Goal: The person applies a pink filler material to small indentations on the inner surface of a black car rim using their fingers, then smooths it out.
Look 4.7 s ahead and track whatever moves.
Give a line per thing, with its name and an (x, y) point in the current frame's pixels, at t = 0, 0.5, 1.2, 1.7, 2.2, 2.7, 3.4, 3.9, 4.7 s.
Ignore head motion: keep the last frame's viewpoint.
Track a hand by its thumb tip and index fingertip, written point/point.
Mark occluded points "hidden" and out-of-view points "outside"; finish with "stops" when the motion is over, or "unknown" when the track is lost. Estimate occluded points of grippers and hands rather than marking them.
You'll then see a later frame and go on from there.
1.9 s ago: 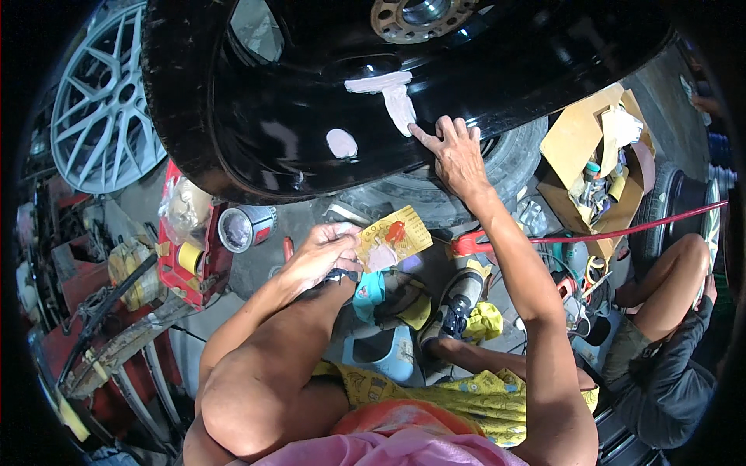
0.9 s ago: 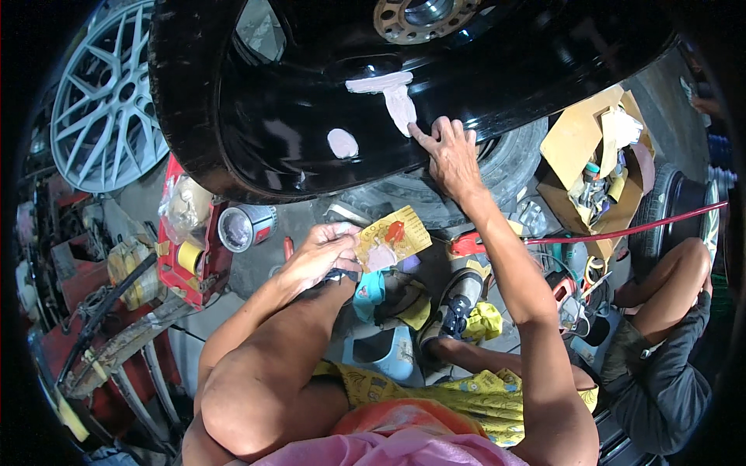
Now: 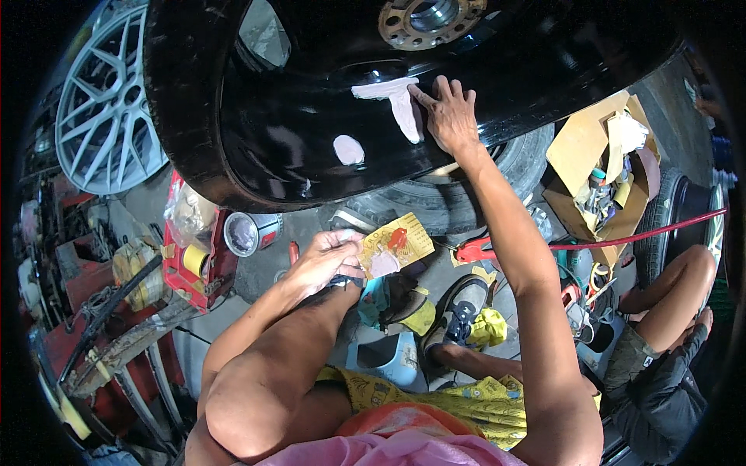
yellow mixing card with pink filler: (395, 246) (396, 245) (395, 217) (391, 204) (394, 239) stops
left hand: (358, 243)/(364, 242) (358, 242)/(366, 242) (358, 217)/(369, 214) (355, 212)/(365, 208) (355, 236)/(364, 234) stops
right hand: (432, 108)/(412, 85) (406, 119)/(387, 92) (463, 219)/(435, 203) (449, 251)/(432, 240) (414, 108)/(409, 86) (401, 105)/(398, 82) (412, 105)/(397, 79) (406, 104)/(390, 80) (374, 114)/(361, 88)

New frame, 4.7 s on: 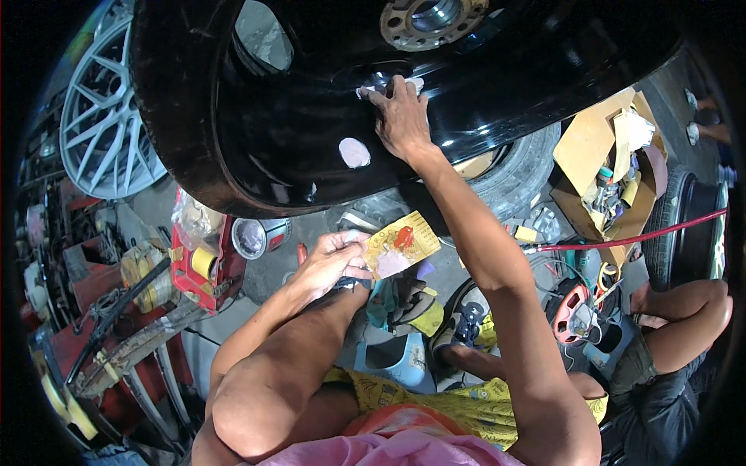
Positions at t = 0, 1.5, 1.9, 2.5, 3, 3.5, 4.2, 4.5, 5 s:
yellow mixing card with pink filler: (401, 245) (399, 245) (398, 243) (402, 244) (401, 246) (401, 246) (399, 245) (402, 245) (414, 233)
left hand: (363, 241)/(373, 240) (360, 243)/(370, 240) (359, 241)/(369, 238) (363, 241)/(372, 240) (362, 242)/(372, 239) (363, 242)/(371, 243) (361, 241)/(370, 241) (363, 242)/(372, 239) (372, 230)/(381, 226)
right hand: (381, 116)/(367, 90) (392, 118)/(374, 91) (444, 103)/(428, 79) (420, 119)/(403, 92) (424, 116)/(409, 91) (441, 117)/(415, 97) (451, 147)/(427, 130) (446, 120)/(422, 101) (476, 162)/(457, 137)

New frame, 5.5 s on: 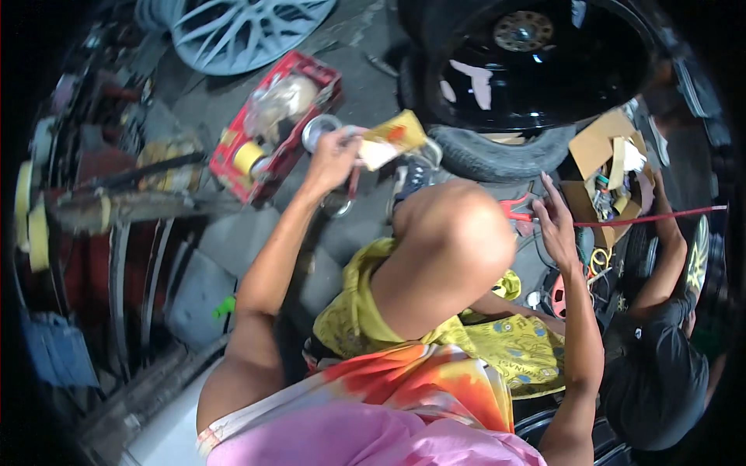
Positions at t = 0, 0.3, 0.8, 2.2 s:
yellow mixing card with pink filler: (390, 139) (295, 201) hidden hidden
turquoise cloth rag: (417, 225) (417, 225) (417, 225) (494, 207)
left hand: (359, 138)/(367, 134) (276, 201)/(284, 201) (348, 242)/(345, 214) (534, 209)/(538, 201)
right hand: (537, 200)/(542, 173) (529, 235)/(534, 209) (461, 225)/(475, 187) (622, 269)/(653, 226)

